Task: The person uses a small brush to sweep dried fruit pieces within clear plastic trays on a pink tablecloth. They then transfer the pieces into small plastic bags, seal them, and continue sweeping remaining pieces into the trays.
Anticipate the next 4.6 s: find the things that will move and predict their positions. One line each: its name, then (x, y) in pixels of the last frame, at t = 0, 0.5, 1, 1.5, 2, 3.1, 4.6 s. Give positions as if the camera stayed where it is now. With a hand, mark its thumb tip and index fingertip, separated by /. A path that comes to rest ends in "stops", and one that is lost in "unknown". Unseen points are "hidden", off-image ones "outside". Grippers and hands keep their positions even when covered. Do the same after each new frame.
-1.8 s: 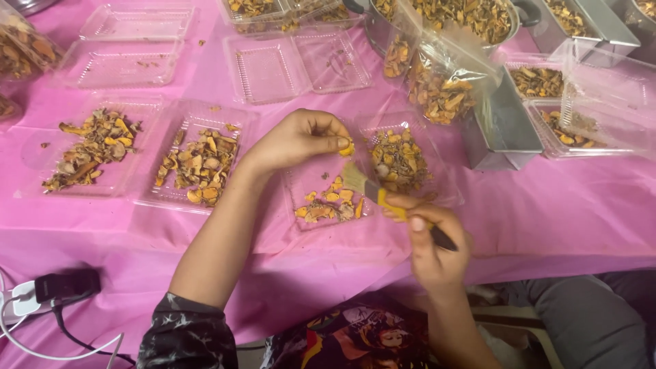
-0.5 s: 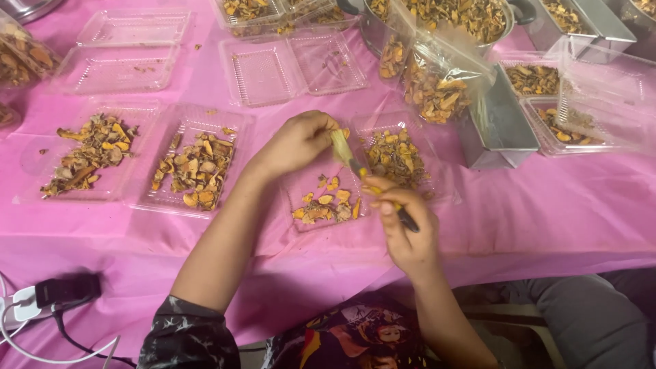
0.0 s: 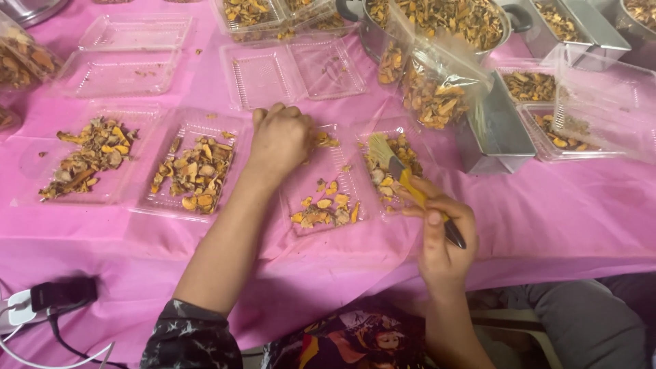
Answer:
yellow-handled brush: (410, 184) (408, 191) (393, 197) (415, 196) (405, 197) (410, 202) (398, 202)
dried orange piece: hidden hidden (336, 185) (336, 185) (346, 163) hidden hidden
left hand: (314, 133)/(307, 131) (345, 166)/(339, 163) (348, 144)/(356, 133) (334, 164)/(332, 157) (341, 167)/(348, 167) (335, 158)/(335, 145) (291, 137)/(280, 127)
right hand: (432, 210)/(425, 202) (435, 220)/(427, 214) (413, 220)/(407, 216) (442, 223)/(435, 219) (427, 231)/(424, 222) (436, 230)/(428, 225) (423, 225)/(415, 222)

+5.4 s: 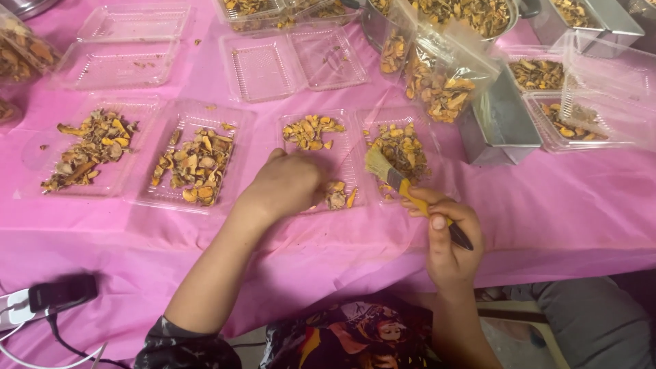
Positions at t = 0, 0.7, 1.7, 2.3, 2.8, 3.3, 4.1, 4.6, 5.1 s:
yellow-handled brush: (411, 193) (377, 214) (419, 196) (379, 201) (411, 195) (409, 194) (390, 201) (409, 198) (411, 197)
round dried slice: (337, 174) (328, 155) hidden hidden hidden hidden hidden hidden hidden
left hand: (321, 195)/(322, 190) (330, 153)/(336, 147) (324, 189)/(321, 186) (328, 137)/(340, 125) (339, 190)/(332, 183) (340, 185)/(331, 181) (337, 143)/(345, 131) (297, 157)/(293, 151) (301, 194)/(297, 194)
right hand: (438, 217)/(431, 215) (398, 234)/(390, 231) (447, 223)/(439, 219) (398, 221)/(392, 218) (438, 216)/(429, 214) (434, 216)/(426, 214) (419, 218)/(410, 217) (441, 217)/(430, 215) (443, 217)/(433, 214)

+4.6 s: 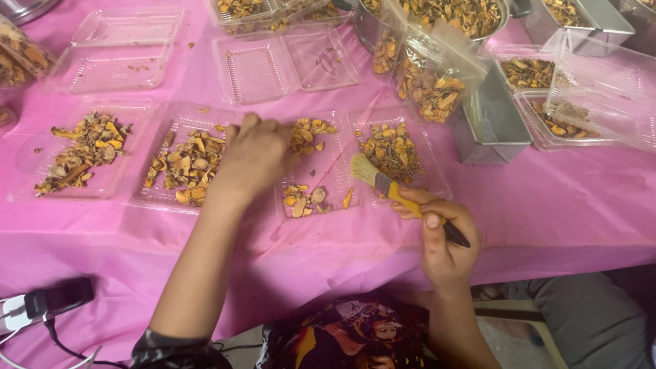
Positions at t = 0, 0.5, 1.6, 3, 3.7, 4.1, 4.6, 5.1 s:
yellow-handled brush: (402, 196) (404, 195) (392, 188) (372, 198) (408, 192) (382, 201) (394, 192) (405, 196)
dried orange piece: hidden hidden (306, 191) (329, 138) hidden hidden hidden hidden
brownish dried slice: (319, 195) (319, 195) (319, 195) (319, 195) (321, 196) (321, 167) (322, 131) hidden
left hand: (293, 156)/(289, 150) (296, 193)/(293, 194) (311, 117)/(316, 111) (327, 149)/(332, 142) (319, 201)/(320, 192) (324, 165)/(335, 162) (318, 135)/(322, 129) (304, 180)/(300, 174)
right hand: (433, 215)/(423, 213) (435, 214)/(425, 212) (415, 203)/(404, 203) (390, 212)/(382, 211) (440, 210)/(431, 208) (412, 220)/(405, 218) (409, 212)/(402, 211) (431, 218)/(423, 218)

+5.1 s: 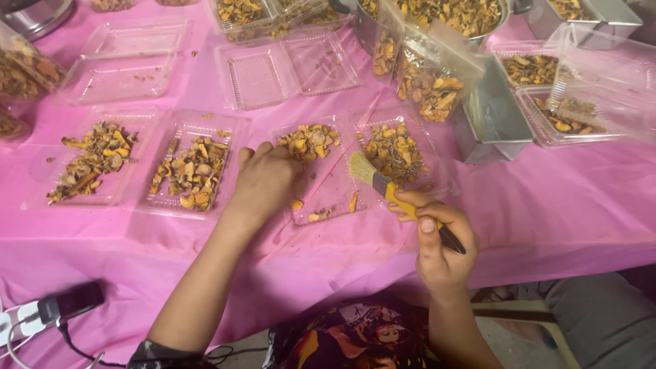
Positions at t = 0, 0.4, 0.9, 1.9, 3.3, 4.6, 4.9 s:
yellow-handled brush: (399, 197) (381, 198) (382, 195) (387, 201) (370, 215) (402, 200) (400, 208)
dried orange piece: (297, 205) (297, 205) (297, 205) (314, 184) (325, 167) hidden hidden
small dried piece: (313, 217) (313, 217) (313, 217) (313, 217) (313, 217) (313, 217) (322, 201)
left hand: (304, 183)/(300, 177) (306, 171)/(303, 172) (318, 173)/(322, 174) (309, 191)/(311, 186) (318, 177)/(334, 166) (314, 220)/(315, 215) (320, 206)/(317, 200)
right hand: (425, 219)/(417, 218) (408, 221)/(400, 219) (404, 220)/(396, 217) (413, 235)/(404, 228) (406, 234)/(395, 233) (428, 220)/(420, 220) (434, 235)/(422, 230)

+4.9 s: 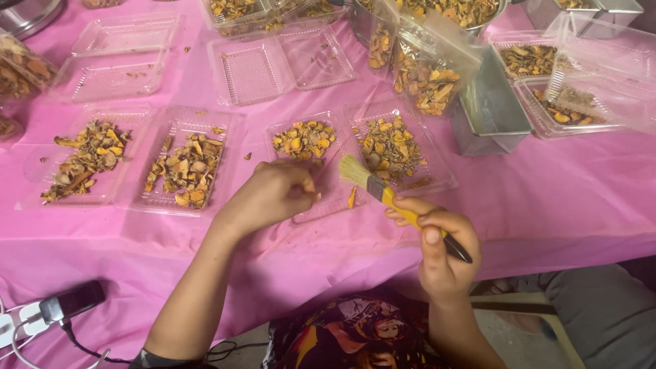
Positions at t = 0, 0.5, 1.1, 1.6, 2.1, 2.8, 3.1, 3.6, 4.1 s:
yellow-handled brush: (397, 202) (373, 214) (414, 195) (396, 191) (420, 164) (425, 167) stops
empty clear zip bag: hidden hidden hidden hidden hidden (482, 71) (486, 61) (422, 75) (372, 124)
small dried piece: (318, 196) (313, 160) hidden hidden hidden hidden hidden hidden hidden
thin dried orange sliver: (353, 197) hidden hidden (338, 153) hidden hidden hidden hidden hidden
left hand: (316, 201)/(313, 194) (314, 162)/(317, 162) (345, 191)/(338, 190) (336, 156)/(344, 150) (305, 123)/(302, 127) (301, 119)/(297, 124) (289, 102)/(287, 112) (370, 177)/(326, 58) (380, 187)/(350, 80)
right hand: (429, 229)/(418, 224) (402, 231)/(393, 229) (447, 219)/(436, 214) (424, 227)/(415, 221) (412, 194)/(415, 182) (499, 105)/(497, 121) (509, 90)/(532, 108) (477, 66)/(484, 88) (364, 89)/(386, 112)

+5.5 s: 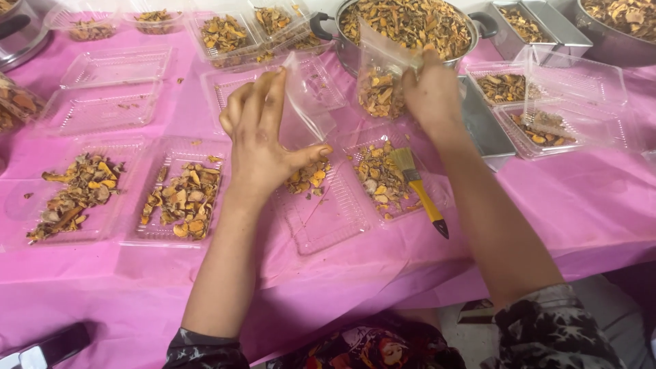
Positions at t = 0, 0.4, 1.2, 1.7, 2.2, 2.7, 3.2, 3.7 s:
empty clear zip bag: (305, 106) (311, 125) (304, 168) (328, 171) (357, 152) (364, 142) (350, 143) (321, 125)
zip bag of dried pieces: (422, 87) (440, 93) stops
left hand: (327, 153)/(282, 73) (325, 150)/(305, 81) (281, 157)/(351, 128) (322, 210)/(354, 141) (312, 207)/(341, 149) (338, 208)/(337, 133) (362, 183)/(331, 106) (333, 154)/(310, 101)
right hand: (410, 71)/(415, 55) (355, 107)/(342, 95) (340, 159)/(336, 137) (350, 158)/(342, 163) (396, 143)/(393, 151) (377, 144)/(364, 144) (351, 150)/(334, 129) (342, 131)/(324, 112)

